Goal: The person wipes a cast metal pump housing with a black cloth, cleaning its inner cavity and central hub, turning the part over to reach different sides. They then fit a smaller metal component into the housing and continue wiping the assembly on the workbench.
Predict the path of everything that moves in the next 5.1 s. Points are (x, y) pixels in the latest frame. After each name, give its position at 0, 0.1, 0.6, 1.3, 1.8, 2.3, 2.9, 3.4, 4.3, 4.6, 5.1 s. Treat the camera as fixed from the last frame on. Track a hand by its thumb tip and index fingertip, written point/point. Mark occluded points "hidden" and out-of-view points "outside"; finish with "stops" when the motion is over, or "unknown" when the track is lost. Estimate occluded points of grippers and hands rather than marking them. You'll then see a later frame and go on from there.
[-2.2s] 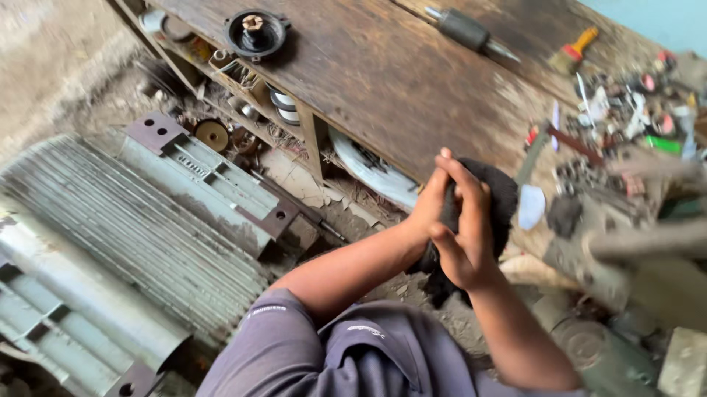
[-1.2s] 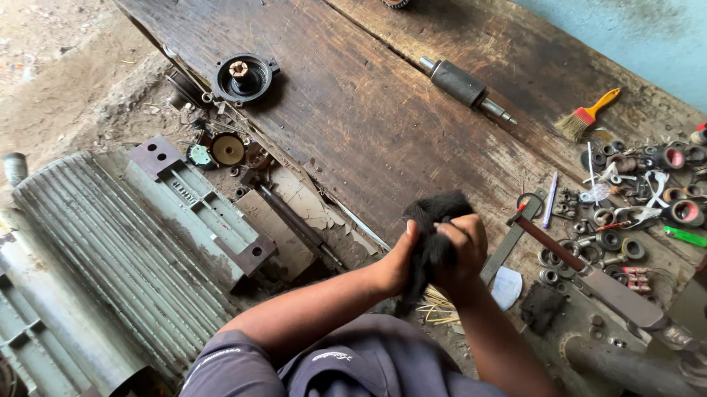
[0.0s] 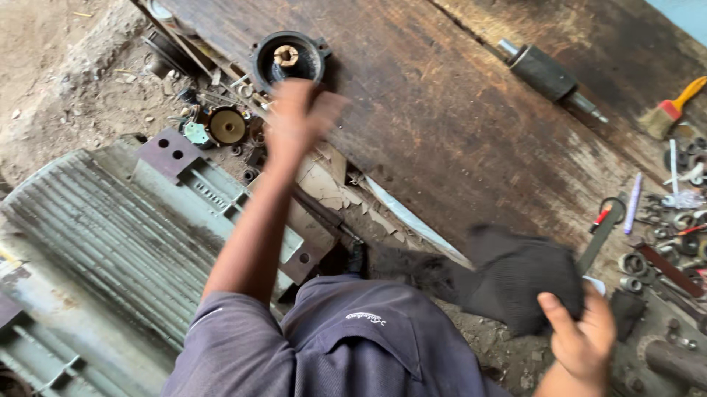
black cloth: (517, 278) (532, 293) (528, 293) (506, 302) (456, 263) (422, 236) (402, 213) (397, 216) (401, 234) (417, 238) (420, 238)
round black pump housing with brass hub: (287, 63) (287, 63) (295, 76) (428, 187) (456, 195) (440, 198) (440, 196) (442, 196) stops
small silver bearing ring: (245, 90) (243, 89) (235, 82) (340, 123) (441, 162) (411, 152) (406, 153) (408, 153) (408, 154) (410, 154) (415, 154)
left hand: (342, 100)/(315, 88) (261, 79)/(235, 79) (279, 90)/(260, 85) (406, 179)/(398, 154) (452, 170)/(448, 154) (416, 148)/(430, 163) (408, 145)/(423, 164) (411, 146)/(425, 165) (410, 147)/(424, 168) (412, 146)/(424, 169) (418, 147)/(429, 169)
right hand: (547, 298)/(552, 276) (556, 306)/(573, 280) (546, 296)/(568, 277) (517, 310)/(542, 293) (455, 267)/(469, 251) (434, 246)/(440, 230) (413, 224)/(406, 205) (414, 226)/(404, 208) (421, 243)/(420, 221) (439, 246)/(428, 225) (450, 249)/(437, 231)

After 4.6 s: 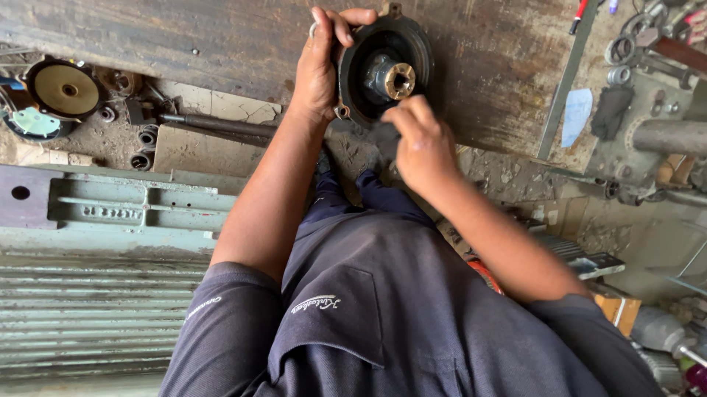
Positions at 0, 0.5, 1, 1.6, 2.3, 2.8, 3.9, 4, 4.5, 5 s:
black cloth: (376, 138) (377, 133) (386, 135) (399, 138) (410, 131) (420, 119) (395, 125) (392, 127) (381, 131) (379, 133)
left hand: (311, 13)/(344, 41) (319, 11)/(350, 37) (317, 8)/(350, 36) (316, 6)/(348, 33) (313, 8)/(349, 33) (309, 12)/(344, 37) (315, 5)/(352, 30) (316, 6)/(354, 30) outside/(364, 21) outside/(362, 17)
right hand: (404, 134)/(381, 116) (416, 130)/(394, 115) (423, 122)/(398, 112) (461, 125)/(430, 124) (436, 137)/(416, 117) (419, 130)/(420, 100) (422, 130)/(405, 112) (421, 126)/(410, 105) (401, 134)/(389, 105) (411, 132)/(388, 107)

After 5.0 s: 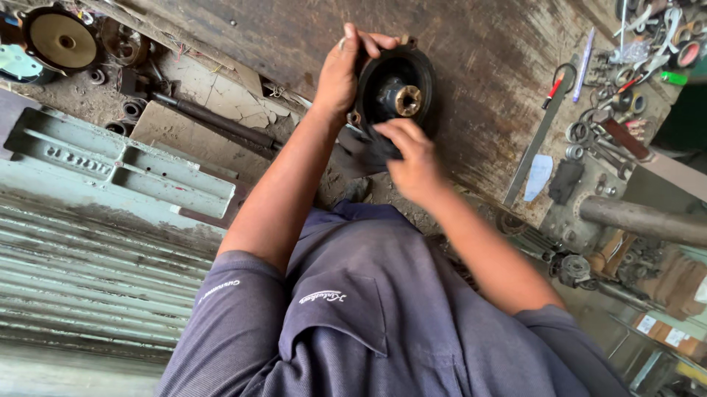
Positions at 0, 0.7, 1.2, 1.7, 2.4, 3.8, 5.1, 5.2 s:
black cloth: (367, 152) (411, 151) (416, 155) (447, 167) (432, 160) (476, 124) (437, 124) (415, 138)
round black pump housing with brass hub: (395, 94) (414, 89) (448, 103) (446, 94) (450, 100) (386, 83) (404, 88) (403, 89)
small silver bearing ring: (342, 43) (381, 31) (448, 53) (460, 30) (454, 42) (360, 14) (380, 17) (380, 17)
left hand: (347, 16)/(377, 48) (402, 16)/(412, 45) (479, 43)/(459, 62) (490, 25)/(467, 46) (485, 37)/(458, 58) (395, 18)/(362, 8) (395, 7)/(379, 15) (396, 6)/(380, 15)
right hand: (395, 158)/(381, 130) (419, 143)/(415, 129) (423, 134)/(423, 120) (450, 105)/(459, 81) (445, 123)/(438, 113) (497, 73)/(542, 48) (472, 80)/(485, 67) (435, 90)/(439, 75)

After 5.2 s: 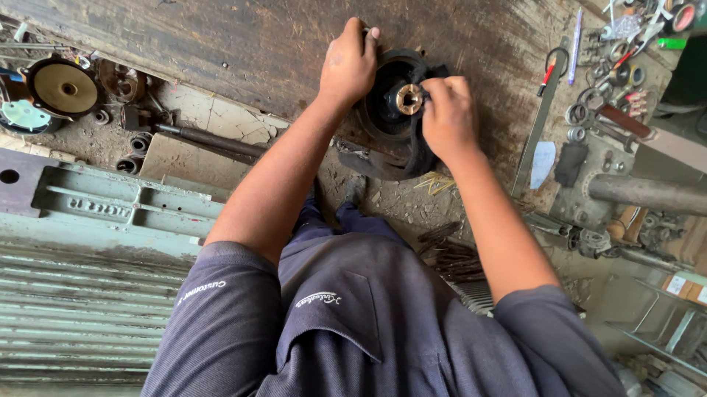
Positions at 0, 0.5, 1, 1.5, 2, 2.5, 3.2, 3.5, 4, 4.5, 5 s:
black cloth: (415, 143) (425, 119) (447, 127) (385, 127) (397, 113) (402, 131) (415, 142) (395, 133) (398, 117) (397, 136) (390, 139)
right hand: (429, 94)/(431, 79) (407, 130)/(428, 103) (469, 113)/(492, 94) (386, 92)/(399, 72) (418, 104)/(414, 90) (412, 128)/(412, 103) (441, 142)/(426, 127) (404, 122)/(404, 98) (400, 120)/(407, 98) (417, 132)/(407, 109) (409, 112)/(414, 98)

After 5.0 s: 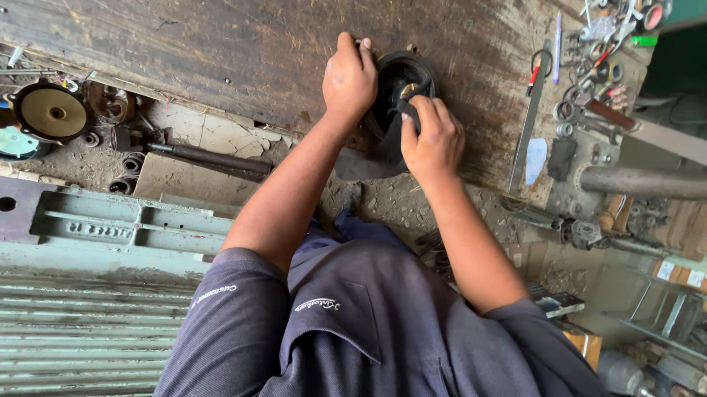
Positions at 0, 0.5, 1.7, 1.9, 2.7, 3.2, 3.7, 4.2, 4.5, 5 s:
black cloth: (389, 146) (403, 144) (411, 143) (399, 114) (444, 128) (413, 106) (417, 138) (413, 136) (415, 137) (395, 140)
round black pump housing with brass hub: (398, 95) (400, 95) (401, 94) (399, 95) (388, 97) (382, 92) (375, 97) (376, 94) (375, 96) (361, 100)
left hand: (369, 33)/(356, 42) (370, 34)/(357, 44) (369, 34)/(355, 41) (370, 37)/(358, 43) (358, 36)/(347, 40) (352, 32)/(340, 37) (358, 28)/(343, 32) (356, 25)/(341, 31) (354, 26)/(339, 31) (360, 9)/(340, 17)
right hand: (405, 119)/(409, 106) (422, 135)/(415, 121) (430, 128)/(423, 108) (407, 116)/(407, 88) (455, 83)/(453, 62) (388, 94)/(395, 68) (374, 97)/(372, 86) (371, 107)/(371, 101) (382, 98)/(383, 81) (351, 89)/(362, 80)

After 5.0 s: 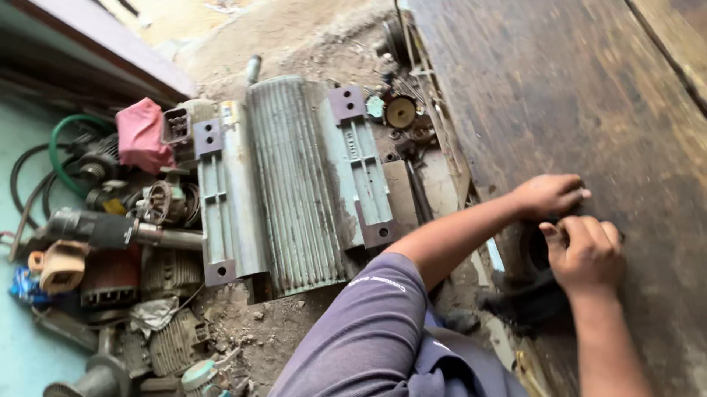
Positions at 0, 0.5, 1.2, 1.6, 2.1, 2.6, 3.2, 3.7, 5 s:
black cloth: (536, 292) (531, 291) (530, 297) (539, 292) (533, 295) (532, 292) (530, 300) (544, 308) (530, 300)
round black pump housing with brass hub: (547, 245) (549, 247) (547, 245) (548, 245) (550, 246) (553, 247) (555, 249) (578, 255) (596, 273)
left hand: (615, 192)/(597, 189) (613, 193)/(600, 188) (604, 191)/(587, 190) (606, 191)/(593, 188) (605, 191)/(590, 190) (603, 191)/(588, 190) (610, 192)/(595, 191) (620, 196)/(609, 187) (629, 214)/(611, 211)
right hand: (546, 224)/(563, 233) (553, 222)/(565, 234) (542, 215)/(563, 231) (538, 231)/(552, 236) (531, 238)/(549, 238) (536, 231)/(551, 240) (539, 243)/(557, 240) (546, 252)/(562, 242) (563, 267)/(574, 256)

